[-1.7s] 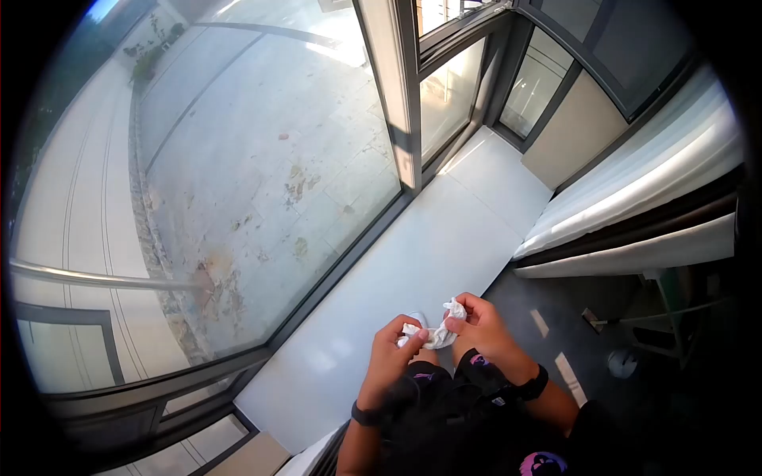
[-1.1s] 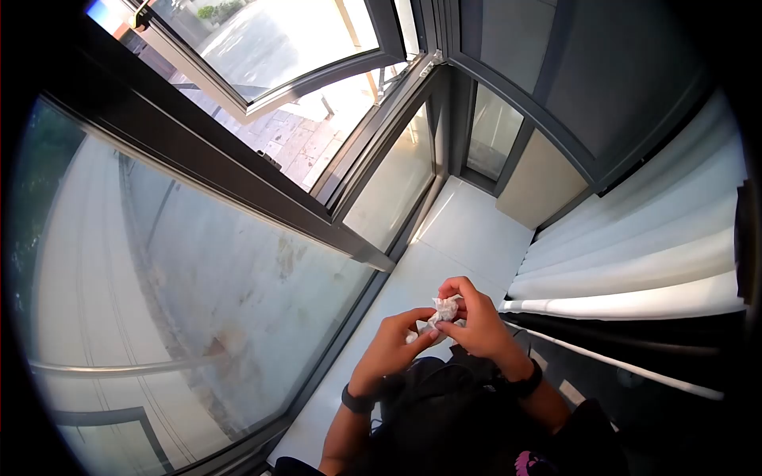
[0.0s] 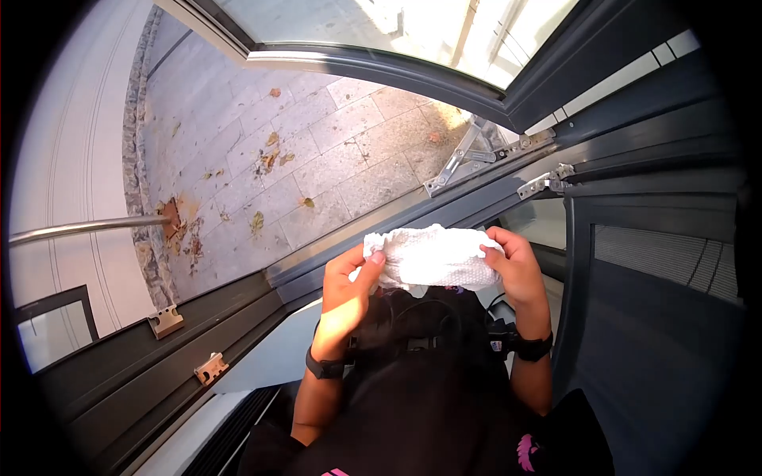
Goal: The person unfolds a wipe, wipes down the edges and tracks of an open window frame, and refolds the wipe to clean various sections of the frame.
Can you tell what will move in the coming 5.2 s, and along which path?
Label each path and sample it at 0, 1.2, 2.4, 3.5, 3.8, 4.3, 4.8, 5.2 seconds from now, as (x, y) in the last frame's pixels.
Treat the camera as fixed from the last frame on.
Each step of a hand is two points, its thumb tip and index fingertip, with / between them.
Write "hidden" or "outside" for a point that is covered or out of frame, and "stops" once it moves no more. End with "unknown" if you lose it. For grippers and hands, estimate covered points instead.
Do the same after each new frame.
white cleaning wipe: (432, 257) (363, 231) (333, 230) (347, 222) (306, 245) (322, 238) (368, 215) (290, 250)
left hand: (381, 255)/(395, 252) (312, 236)/(303, 231) (343, 264)/(340, 232) (365, 249)/(357, 222) (316, 270)/(312, 246) (349, 264)/(341, 238) (397, 232)/(389, 214) (305, 267)/(301, 257)
right hand: (479, 251)/(474, 250) (408, 190)/(408, 178) (351, 266)/(349, 229) (369, 247)/(361, 219) (329, 268)/(317, 244) (357, 254)/(345, 236) (390, 218)/(387, 205) (307, 264)/(305, 253)

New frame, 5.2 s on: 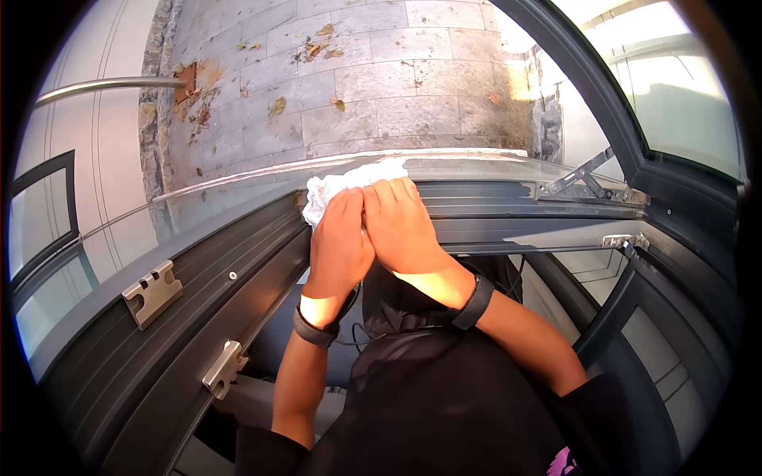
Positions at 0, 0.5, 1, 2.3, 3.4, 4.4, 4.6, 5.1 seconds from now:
white cleaning wipe: (351, 187) (458, 186) (346, 188) (506, 234) (498, 208) (483, 233) (479, 231) (406, 257)
left hand: (366, 217)/(365, 202) (492, 222)/(495, 208) (363, 219)/(361, 205) (424, 218)/(439, 220) (428, 248)/(430, 179) (399, 245)/(407, 239) (422, 255)/(422, 240) (401, 249)/(404, 233)
right hand: (367, 211)/(369, 197) (496, 210)/(494, 192) (368, 215)/(365, 195) (595, 238)/(542, 195) (564, 217)/(551, 168) (572, 221)/(563, 213) (535, 229)/(539, 200) (413, 281)/(403, 226)

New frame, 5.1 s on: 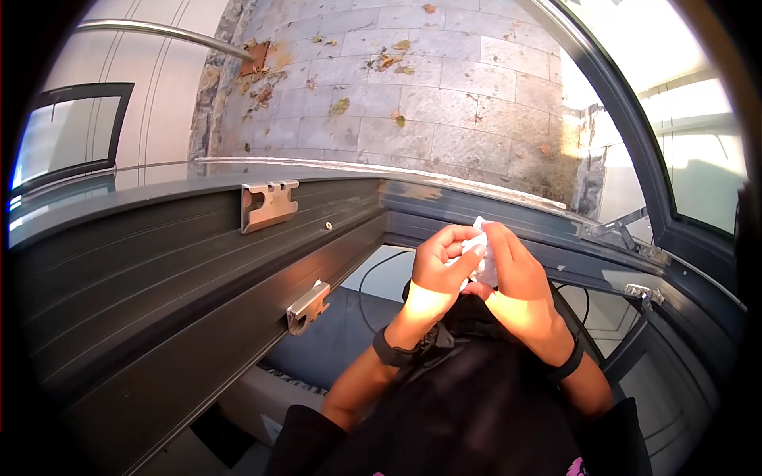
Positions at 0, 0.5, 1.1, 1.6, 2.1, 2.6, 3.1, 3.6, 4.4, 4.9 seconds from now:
white cleaning wipe: (480, 255) (450, 205) (424, 204) (391, 196) (437, 199) (384, 193) (411, 189) (392, 193) (396, 187) (386, 193)
left hand: (478, 247)/(480, 234) (452, 264)/(448, 249) (450, 269)/(448, 257) (445, 267)/(444, 255) (447, 267)/(448, 254) (448, 271)/(450, 259) (449, 273)/(451, 260) (448, 275)/(450, 263) (441, 268)/(444, 258) (440, 271)/(443, 259)
right hand: (478, 278)/(488, 225) (471, 210)/(464, 200) (442, 205)/(440, 196) (410, 199)/(411, 196) (461, 217)/(450, 202) (405, 205)/(399, 198) (436, 198)/(436, 198) (412, 205)/(405, 201) (412, 209)/(411, 205) (396, 195)/(387, 188)

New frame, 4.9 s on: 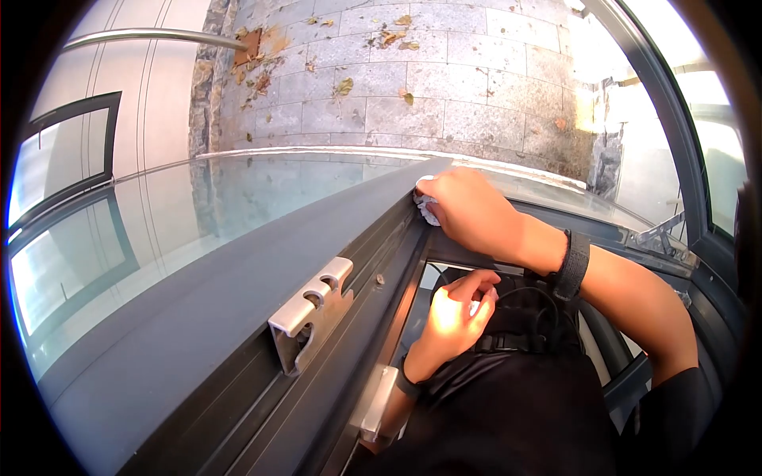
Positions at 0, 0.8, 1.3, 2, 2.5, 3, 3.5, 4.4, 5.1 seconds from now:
white cleaning wipe: (426, 205) (436, 191) (486, 195) (425, 189) (580, 228) (641, 288) (641, 311) (621, 275) (477, 211)
small crumpled white wipe wad: (474, 307) (484, 310) (486, 310) (474, 313) (479, 305) (531, 312) (600, 319) (551, 324) (505, 316)
left hand: (491, 293)/(494, 279) (501, 299)/(505, 283) (503, 297)/(506, 283) (493, 303)/(498, 287) (499, 292)/(504, 282) (591, 302)/(614, 255) (623, 316)/(648, 285) (566, 317)/(591, 294) (524, 300)/(535, 287)
right hand: (439, 206)/(428, 197) (455, 218)/(439, 206) (498, 225)/(486, 205) (435, 216)/(426, 206) (600, 242)/(579, 230) (671, 283)/(637, 249) (648, 296)/(641, 276) (617, 289)/(623, 271) (503, 211)/(506, 205)

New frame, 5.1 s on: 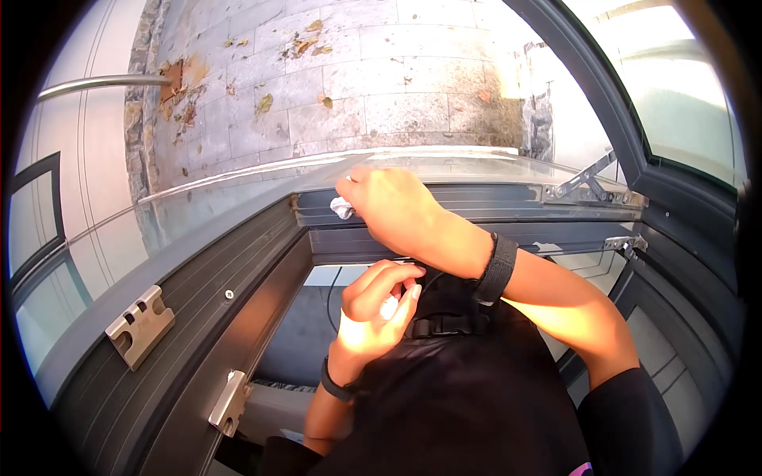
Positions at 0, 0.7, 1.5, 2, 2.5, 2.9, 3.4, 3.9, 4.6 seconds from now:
white cleaning wipe: (343, 207) (393, 203) (349, 215) (330, 205) (269, 230) (263, 245) (287, 221) (257, 244) (278, 230)
small crumpled white wipe wad: (389, 307) (371, 287) (364, 299) (355, 305) (355, 305) (352, 304) (335, 313) (340, 328) (344, 312)
left hand: (411, 287)/(416, 271) (387, 266)/(381, 248) (375, 274)/(370, 260) (366, 282)/(362, 271) (369, 285)/(364, 272) (362, 283)/(359, 272) (359, 287)/(306, 243) (373, 306)/(270, 260) (366, 292)/(290, 244)
right hand: (372, 199)/(373, 193) (402, 207)/(404, 195) (362, 209)/(356, 200) (348, 203)/(336, 198) (265, 248)/(272, 236) (262, 256)/(270, 244) (296, 228)/(296, 224) (265, 254)/(286, 241) (285, 239)/(307, 216)

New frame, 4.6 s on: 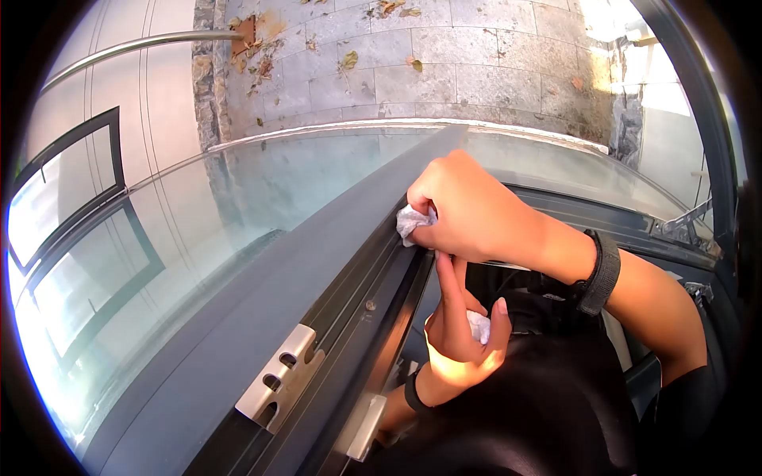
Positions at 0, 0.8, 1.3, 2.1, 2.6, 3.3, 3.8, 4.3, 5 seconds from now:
white cleaning wipe: (413, 223) (417, 210) (424, 194) (439, 206) (426, 207) (478, 194) (443, 256) (446, 221) (441, 255)
small crumpled white wipe wad: (479, 326) (482, 321) (489, 339) (494, 326) (482, 326) (472, 329) (455, 354) (447, 359) (453, 368)
left hand: (497, 304)/(434, 246) (497, 296)/(442, 236) (504, 314)/(511, 278) (506, 303)/(519, 277) (496, 301)/(508, 276) (490, 308)/(497, 287) (474, 335)/(479, 329) (467, 341)/(474, 335) (475, 356)/(479, 356)
right hand: (419, 233)/(450, 213) (433, 212)/(451, 208) (426, 205)/(436, 199) (462, 209)/(461, 207) (453, 206)/(450, 205) (497, 210)/(490, 203) (453, 272)/(448, 263) (459, 244)/(457, 242) (456, 280)/(458, 270)

